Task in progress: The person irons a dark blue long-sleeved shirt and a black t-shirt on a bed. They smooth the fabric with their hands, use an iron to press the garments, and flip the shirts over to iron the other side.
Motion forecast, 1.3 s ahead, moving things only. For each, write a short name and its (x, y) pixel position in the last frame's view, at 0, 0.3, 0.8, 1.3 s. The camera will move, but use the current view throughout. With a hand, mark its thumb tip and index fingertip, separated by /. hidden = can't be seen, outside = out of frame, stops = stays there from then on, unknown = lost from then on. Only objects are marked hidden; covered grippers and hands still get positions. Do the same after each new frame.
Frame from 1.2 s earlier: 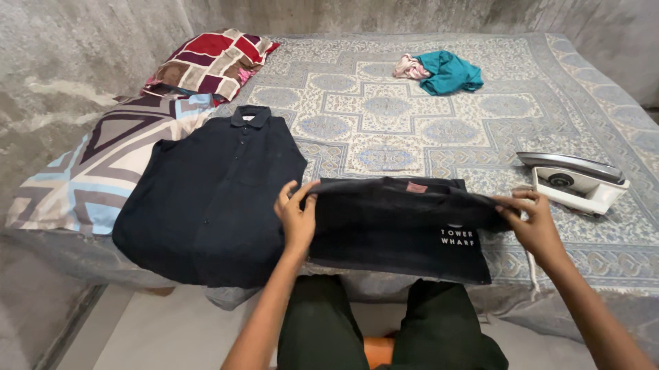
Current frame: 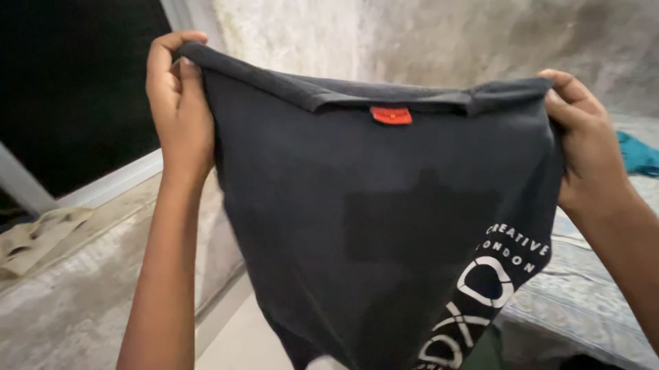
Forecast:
black t-shirt with white print: (381, 226) (365, 248) (303, 186) (328, 186)
left hand: (191, 57)/(203, 43) (200, 109)/(211, 99) (175, 76)/(182, 71) (237, 98)/(238, 92)
right hand: (548, 92)/(543, 80) (508, 141)/(503, 134) (436, 147)/(435, 142) (471, 172)/(468, 168)

